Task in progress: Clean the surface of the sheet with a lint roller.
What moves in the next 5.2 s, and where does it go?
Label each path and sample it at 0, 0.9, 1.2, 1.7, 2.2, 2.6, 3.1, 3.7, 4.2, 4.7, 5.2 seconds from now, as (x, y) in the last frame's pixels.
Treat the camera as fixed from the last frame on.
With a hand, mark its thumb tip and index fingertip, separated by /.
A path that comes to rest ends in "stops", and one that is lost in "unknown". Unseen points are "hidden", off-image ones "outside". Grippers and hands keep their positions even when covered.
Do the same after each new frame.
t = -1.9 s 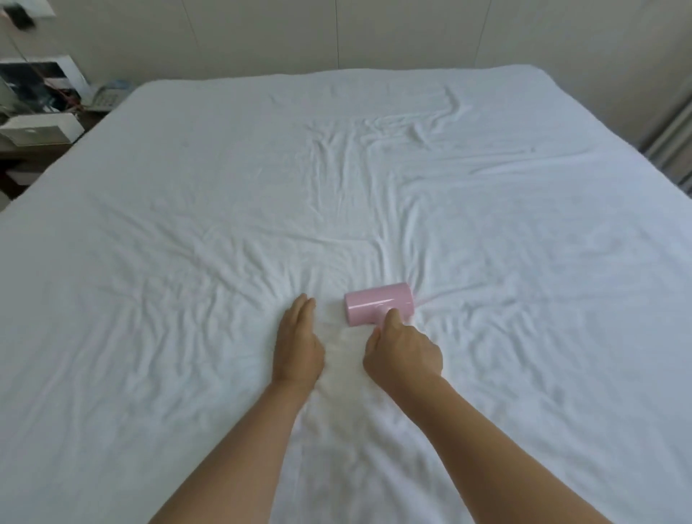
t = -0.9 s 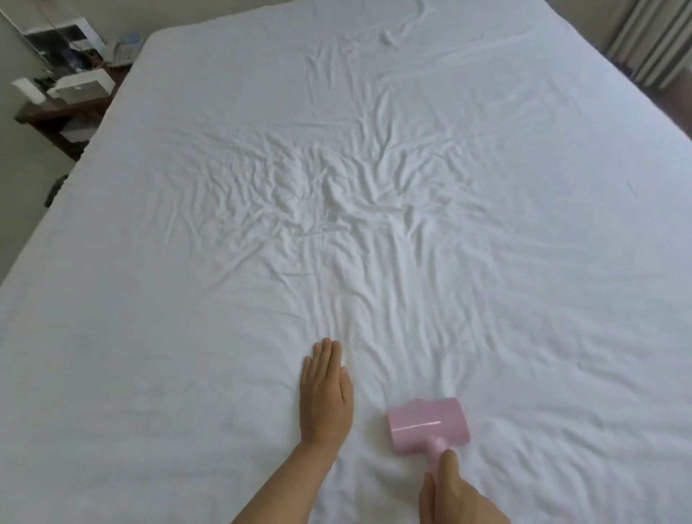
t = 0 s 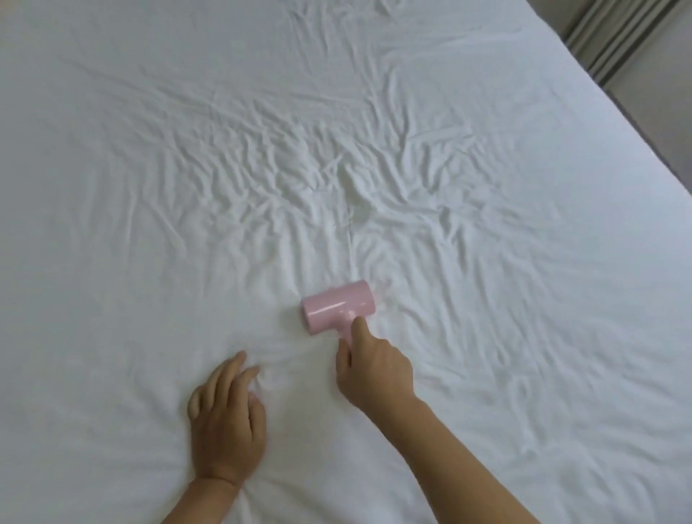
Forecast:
pink lint roller: (341, 311) (463, 373) (454, 274) (496, 452) (292, 290) (332, 451) (202, 310) (238, 484) (268, 375) outside outside
left hand: (251, 396)/(255, 372) (346, 362)/(352, 344) (405, 356)/(389, 319) (308, 430)/(296, 398) (268, 438)/(254, 405) (209, 461)/(216, 459) (172, 466)/(189, 451) (175, 465)/(185, 435) (176, 463)/(193, 438) (185, 471)/(195, 436) outside
right hand: (347, 340)/(352, 323) (478, 407)/(487, 418) (456, 297)/(469, 308) (516, 514)/(520, 503) (299, 311)/(314, 309) (341, 512)/(347, 512) (209, 331)/(228, 329) outside (272, 412)/(282, 424) outside outside

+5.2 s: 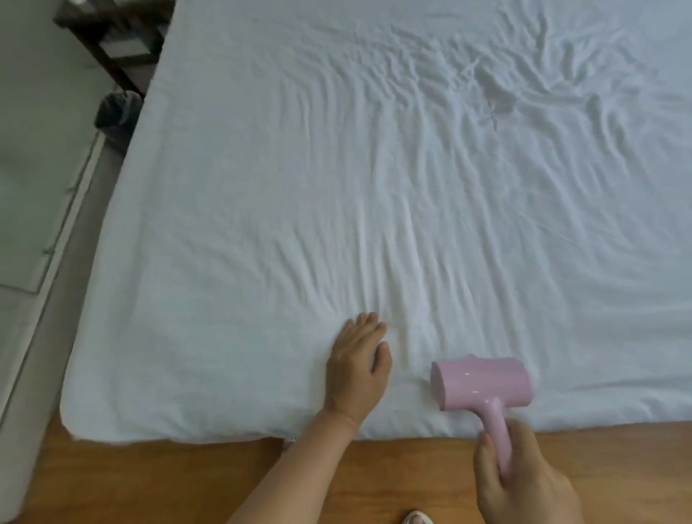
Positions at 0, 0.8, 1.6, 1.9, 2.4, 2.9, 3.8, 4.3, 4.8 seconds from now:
pink lint roller: (483, 391) (260, 177) (274, 238) (223, 176) (317, 271) (203, 187) (196, 201) (212, 288) (196, 188)
left hand: (382, 342)/(384, 326) (250, 315)/(258, 309) (251, 315)/(256, 314) (250, 316)/(256, 317) (251, 318)/(255, 316) (251, 318)/(255, 317) (156, 290)/(166, 293) (159, 297)/(165, 299) (164, 301)/(170, 305)
right hand: (479, 453)/(490, 444) (265, 191)/(279, 190) (285, 263)/(294, 252) (234, 185)/(244, 181) (336, 305)/(341, 292) (214, 197)/(227, 194) (200, 217)/(213, 219) (204, 319)/(215, 306) (200, 201)/(213, 203)

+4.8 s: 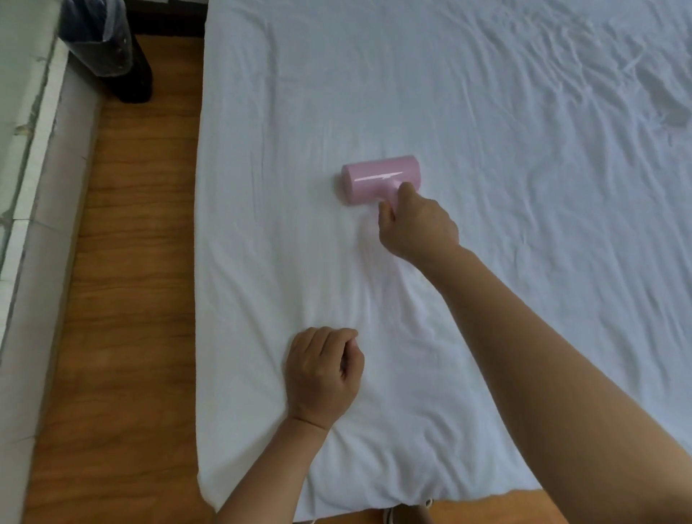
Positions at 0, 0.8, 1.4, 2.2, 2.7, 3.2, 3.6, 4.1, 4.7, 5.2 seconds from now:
pink lint roller: (382, 183) (369, 160) (438, 344) (379, 344) (412, 395) (356, 303) (409, 380) (443, 441) (360, 286) (406, 386)
left hand: (343, 335)/(347, 339) (344, 336)/(347, 338) (338, 332)/(342, 330) (279, 334)/(271, 315) (286, 336)/(280, 314) (267, 335)/(271, 317) (275, 339)/(278, 319) (283, 341)/(291, 327) (297, 370)/(294, 334) (278, 360)/(291, 341)
right hand: (387, 202)/(404, 206) (374, 180)/(390, 175) (451, 397)/(464, 394) (392, 390)/(401, 379) (418, 458)/(422, 444) (366, 349)/(379, 335) (418, 438)/(431, 437) (449, 497)/(465, 508) (367, 311)/(383, 300) (427, 417)/(451, 442)

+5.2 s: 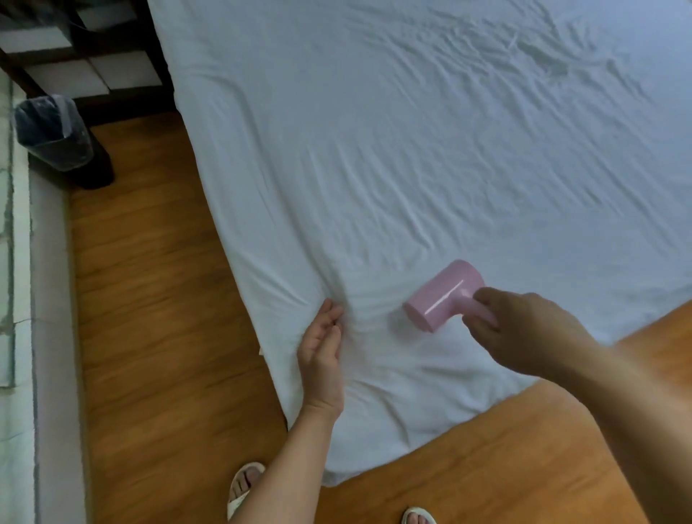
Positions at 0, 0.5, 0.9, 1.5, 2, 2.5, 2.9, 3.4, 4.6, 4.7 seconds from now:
pink lint roller: (449, 298) (339, 271) (335, 385) (250, 208) (215, 75) (285, 86) (335, 24) (276, 62) (303, 52) (295, 53)
left hand: (336, 329)/(341, 310) (311, 418)/(286, 381) (267, 398)/(248, 382) (144, 263)/(148, 250) (165, 70)/(168, 62) (248, 25)/(253, 25) (270, 66)/(258, 56) (259, 61)/(260, 47) (283, 65)/(289, 71) (282, 67)/(289, 70)
right hand: (473, 312)/(496, 322) (347, 295)/(357, 278) (341, 455)/(351, 425) (250, 226)/(265, 216) (215, 88)/(228, 84) (267, 99)/(276, 101) (327, 28)/(341, 37) (255, 63)/(274, 73) (282, 53)/(296, 60) (268, 58)/(276, 57)

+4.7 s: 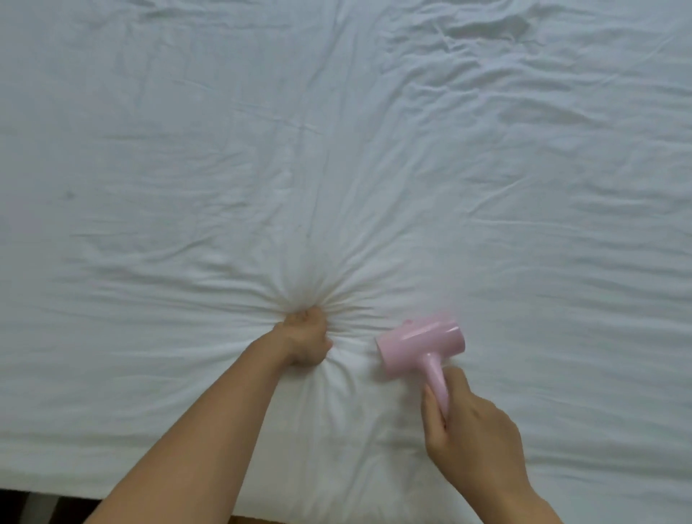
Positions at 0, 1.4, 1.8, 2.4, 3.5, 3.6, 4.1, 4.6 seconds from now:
pink lint roller: (423, 349) (341, 325) (320, 168) (318, 286) (299, 215) (301, 161) (308, 224) (293, 217)
left hand: (327, 335)/(312, 319) (251, 297)/(249, 298) (251, 298)/(252, 299) stops
right hand: (426, 399)/(436, 389) (333, 361)/(346, 359) (315, 186)/(335, 183) (315, 324)/(327, 330) (296, 237)/(318, 238) (299, 180)/(320, 182) (308, 248)/(328, 253) (298, 236)/(313, 232)

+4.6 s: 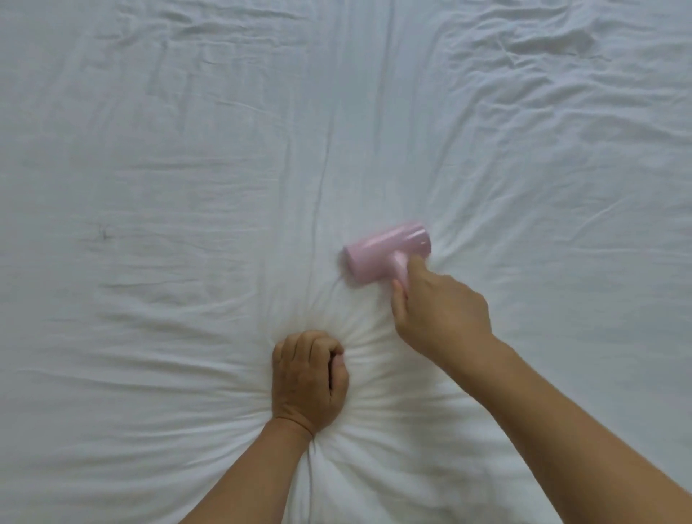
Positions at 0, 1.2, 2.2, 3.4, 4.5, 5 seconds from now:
pink lint roller: (390, 256) (407, 330) (382, 306) (429, 365) (348, 236) (396, 308)
left hand: (337, 356)/(334, 351) (337, 354)/(327, 313) (283, 385)/(258, 261) (296, 387)/(260, 263) stops
right hand: (401, 278)/(412, 272) (420, 368)/(435, 362) (395, 336)/(412, 339) (444, 405)/(456, 396) (358, 258)/(372, 259) (407, 342)/(413, 317)

